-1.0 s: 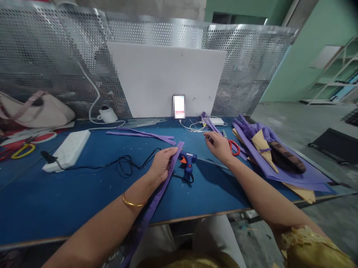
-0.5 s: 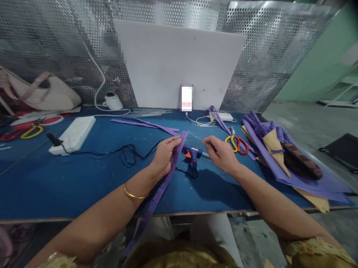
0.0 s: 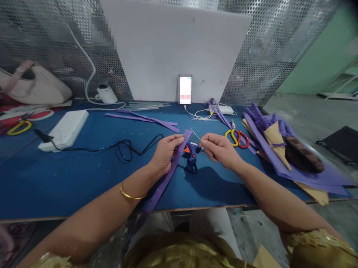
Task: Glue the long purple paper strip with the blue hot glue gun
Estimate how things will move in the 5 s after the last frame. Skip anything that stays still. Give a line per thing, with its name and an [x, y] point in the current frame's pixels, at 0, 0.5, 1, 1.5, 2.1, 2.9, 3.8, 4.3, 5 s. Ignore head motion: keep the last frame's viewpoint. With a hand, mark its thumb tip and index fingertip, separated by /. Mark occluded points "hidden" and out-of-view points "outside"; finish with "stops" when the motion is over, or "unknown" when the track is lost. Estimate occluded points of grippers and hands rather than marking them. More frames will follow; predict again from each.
long purple paper strip: [162, 187] [164, 185] [165, 186] [166, 188] [168, 187] [167, 187] [168, 188] [169, 189] [170, 191]
thin metal wire: [222, 161] [228, 170] [229, 170] [226, 172] [224, 175] [223, 179] [227, 174] [230, 174] [232, 177]
left hand: [188, 139]/[185, 138] [189, 140]/[187, 138] [187, 141]/[188, 140] [190, 140]/[187, 143] [189, 139]/[186, 146] [187, 145]/[182, 150] [187, 144]/[185, 149] [188, 145]/[186, 146] [192, 145]/[188, 147]
right hand: [201, 141]/[200, 146] [200, 144]/[193, 143] [199, 146]/[190, 139] [197, 149]/[188, 140] [200, 152]/[189, 141] [196, 154]/[186, 146] [195, 151]/[187, 146] [196, 149]/[189, 147] [195, 152]/[190, 151]

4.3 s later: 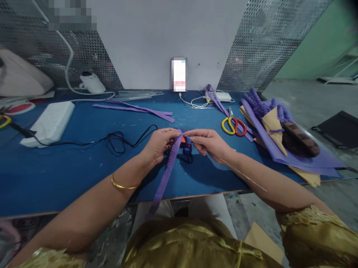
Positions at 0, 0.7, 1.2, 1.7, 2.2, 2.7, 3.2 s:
long purple paper strip: [164, 179] [165, 181] [164, 183] [166, 184] [163, 185] stops
thin metal wire: [226, 162] [228, 165] [228, 166] [229, 162] [227, 167] stops

